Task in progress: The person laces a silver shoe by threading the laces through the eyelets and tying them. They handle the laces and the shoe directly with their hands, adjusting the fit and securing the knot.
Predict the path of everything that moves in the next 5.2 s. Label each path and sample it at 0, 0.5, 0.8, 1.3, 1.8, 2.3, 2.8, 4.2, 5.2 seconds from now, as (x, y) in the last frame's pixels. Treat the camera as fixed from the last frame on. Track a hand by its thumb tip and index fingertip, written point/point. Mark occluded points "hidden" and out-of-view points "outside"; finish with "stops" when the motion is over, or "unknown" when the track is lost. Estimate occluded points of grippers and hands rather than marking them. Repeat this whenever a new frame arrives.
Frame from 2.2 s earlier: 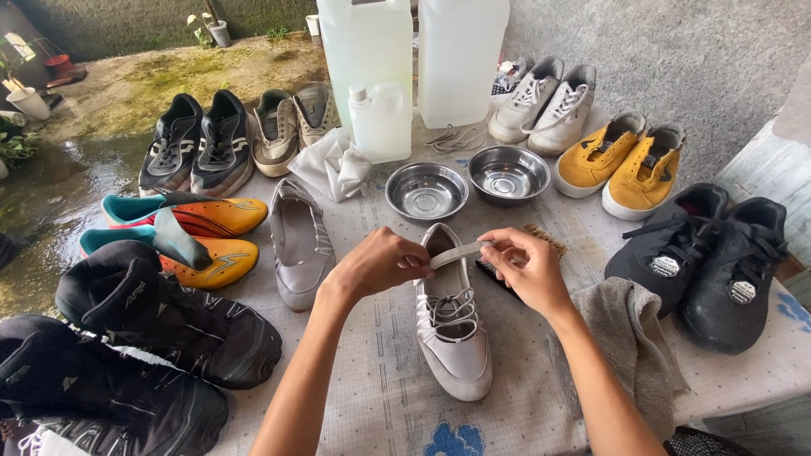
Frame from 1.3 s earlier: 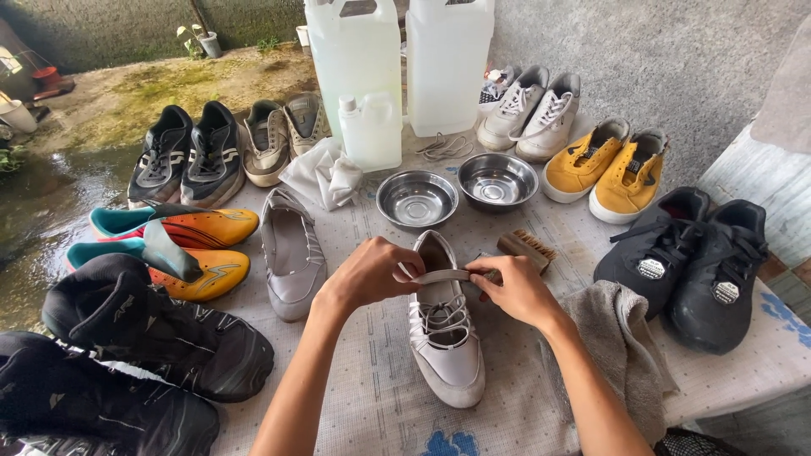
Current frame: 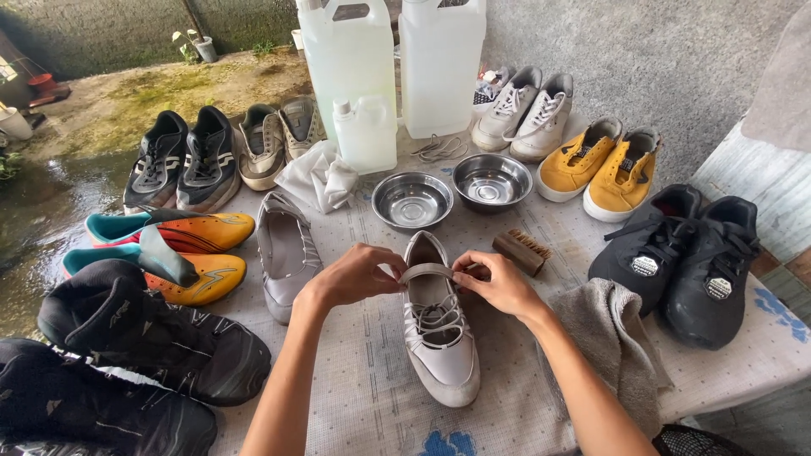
silver shoe with strap: (438, 326) (438, 327) (455, 331) (441, 337) (440, 341) (438, 355) (437, 363) (430, 366) (435, 352)
light grey shoelace: (438, 319) (438, 319) (438, 319) (438, 319) (438, 319) (438, 319) (438, 319) (400, 349) (403, 332)
left hand: (399, 293)/(410, 278) (408, 288)/(417, 279) (428, 284)/(430, 281) (420, 299)/(424, 294) (420, 309)/(425, 297) (406, 338)/(413, 326) (419, 354)/(424, 349) (411, 352)/(423, 319) (437, 344)/(422, 329)
right hand: (451, 273)/(449, 269) (456, 275)/(453, 270) (450, 278)/(444, 274) (441, 290)/(433, 288) (439, 288)/(425, 287) (442, 289)/(425, 271) (440, 292)/(426, 279) (438, 356)/(436, 349) (429, 322)/(422, 309)

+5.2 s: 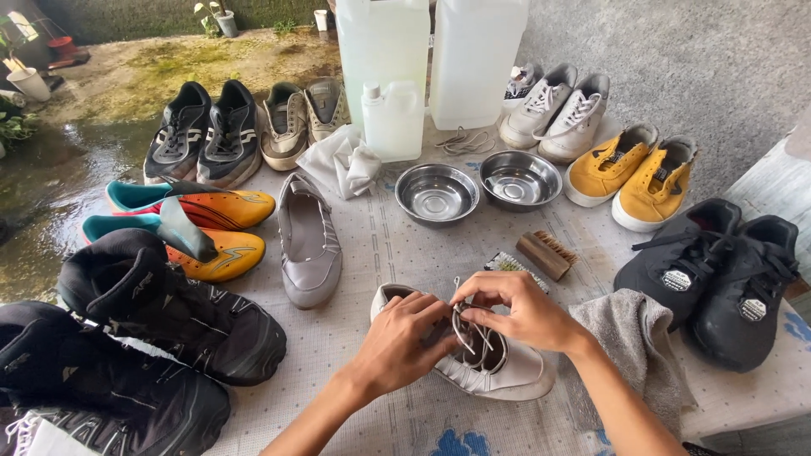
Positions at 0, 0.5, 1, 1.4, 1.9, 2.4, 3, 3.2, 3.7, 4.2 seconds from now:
light grey shoelace: (471, 333) (455, 329) (455, 330) (456, 324) (461, 312) (474, 318) (479, 320) (487, 336) stops
left hand: (465, 342)/(448, 325) (437, 314)/(439, 314) (437, 313)/(436, 309) (434, 313)/(435, 312) (427, 311)/(426, 314) (373, 289)/(380, 302) (424, 324)/(393, 288) (452, 338)/(428, 293) (446, 338)/(458, 317) (457, 336)/(454, 324)
right hand: (459, 319)/(452, 305) (463, 311)/(446, 311) (456, 323)/(458, 320) (459, 297)/(463, 293) (525, 239)/(522, 239) (575, 218)/(573, 221) (553, 232)/(548, 232) (538, 262)/(532, 288) (465, 330)/(464, 322) (481, 299)/(490, 312)

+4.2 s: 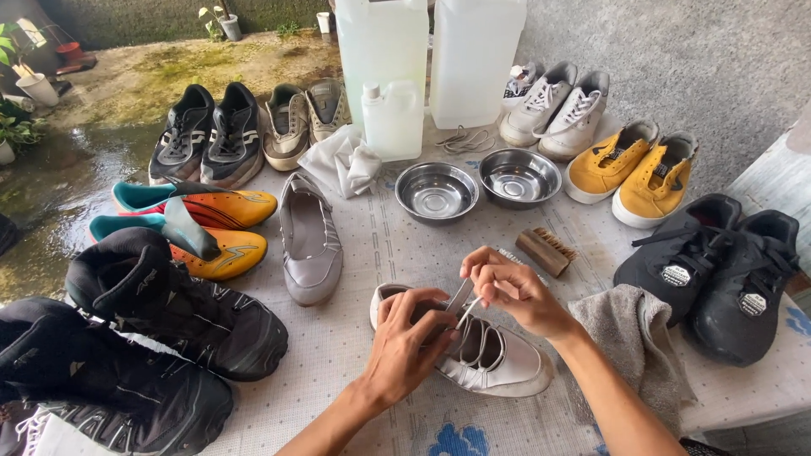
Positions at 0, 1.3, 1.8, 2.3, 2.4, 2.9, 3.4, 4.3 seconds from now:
light grey shoelace: (473, 329) (455, 335) (460, 343) (466, 341) (463, 343) (460, 349) (460, 348) (461, 341)
left hand: (456, 332)/(453, 321) (323, 273)/(340, 280) (441, 340)/(431, 287) (455, 222)/(424, 171) (439, 218)/(408, 181) (487, 278)/(434, 224) (433, 301)/(459, 283) (438, 313)/(425, 322)
right hand: (479, 295)/(488, 308) (457, 290)/(480, 310) (451, 299)/(441, 296) (461, 280)/(454, 281) (467, 275)/(466, 273) (467, 319)/(476, 318) (470, 315)/(477, 319) (461, 297)/(463, 292)

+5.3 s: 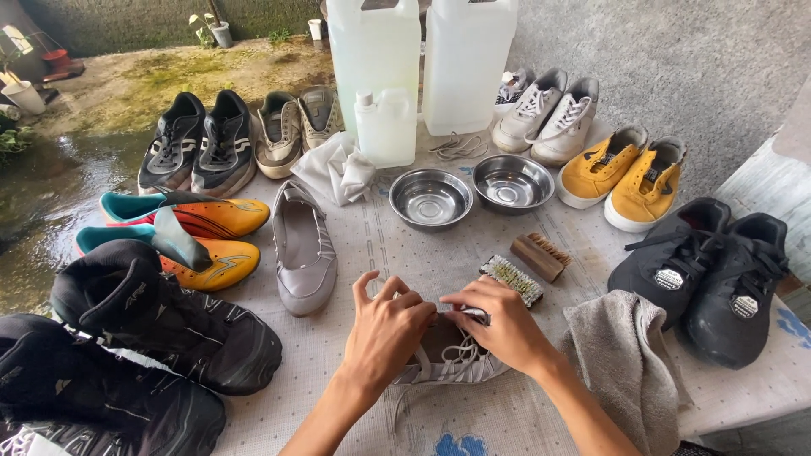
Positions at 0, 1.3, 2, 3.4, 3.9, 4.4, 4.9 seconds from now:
left hand: (435, 323)/(427, 317) (431, 321)/(429, 318) (432, 321)/(429, 319) (450, 380)/(439, 358) (433, 361)/(456, 347) (441, 373)/(448, 350) (438, 363)/(447, 351)
right hand: (446, 317)/(441, 299) (480, 286)/(477, 276) (480, 287)/(479, 284) (456, 348)/(454, 341) (478, 343)/(468, 335) (469, 354)/(468, 354) (459, 374)/(456, 358)

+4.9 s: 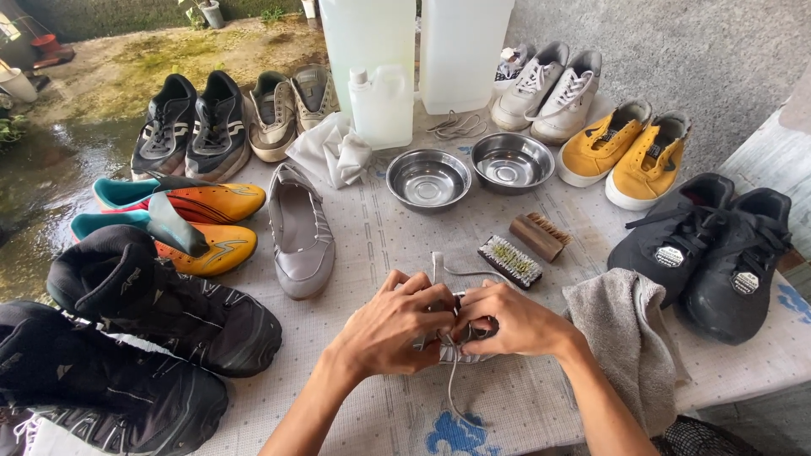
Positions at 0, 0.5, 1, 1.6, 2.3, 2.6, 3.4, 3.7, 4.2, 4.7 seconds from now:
light grey shoelace: (454, 336) (449, 339) (443, 339) (461, 315) (467, 319) (471, 322) (473, 320) (473, 319) (475, 320) (479, 322)
left hand: (436, 344)/(446, 332) (434, 347)/(437, 343) (387, 408)/(359, 390) (456, 361)/(443, 348) (442, 349)/(440, 349) stops
right hand: (458, 355)/(455, 339) (454, 352)/(459, 340) (458, 348)/(463, 337) (460, 350)/(459, 341) (461, 349)/(464, 337) (496, 321)/(499, 317) (487, 323)/(494, 315) (491, 316)/(498, 301) (479, 330)/(484, 317) (507, 309)/(511, 305)

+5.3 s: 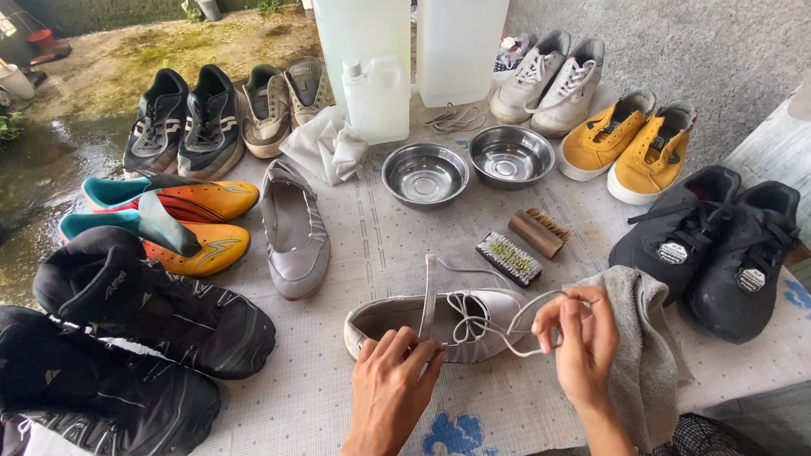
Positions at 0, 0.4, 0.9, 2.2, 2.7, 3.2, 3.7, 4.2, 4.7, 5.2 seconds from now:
light grey shoelace: (488, 323) (471, 328) stops
left hand: (444, 350)/(434, 354) (435, 346)/(434, 346) (447, 352)/(453, 335) (442, 338)/(454, 344) (443, 349)/(444, 362) (433, 342)/(436, 352) (452, 364)/(433, 372) (455, 370)/(437, 374) (459, 375)/(429, 386) (453, 374)/(433, 378)
right hand: (567, 307)/(560, 306) (455, 429)/(464, 424) (435, 418)/(452, 404) (477, 357)/(479, 343) (474, 353)/(473, 341) (486, 341)/(491, 333) (492, 333)/(494, 327) (483, 347)/(477, 340) (504, 306)/(505, 300) (483, 342)/(481, 335)

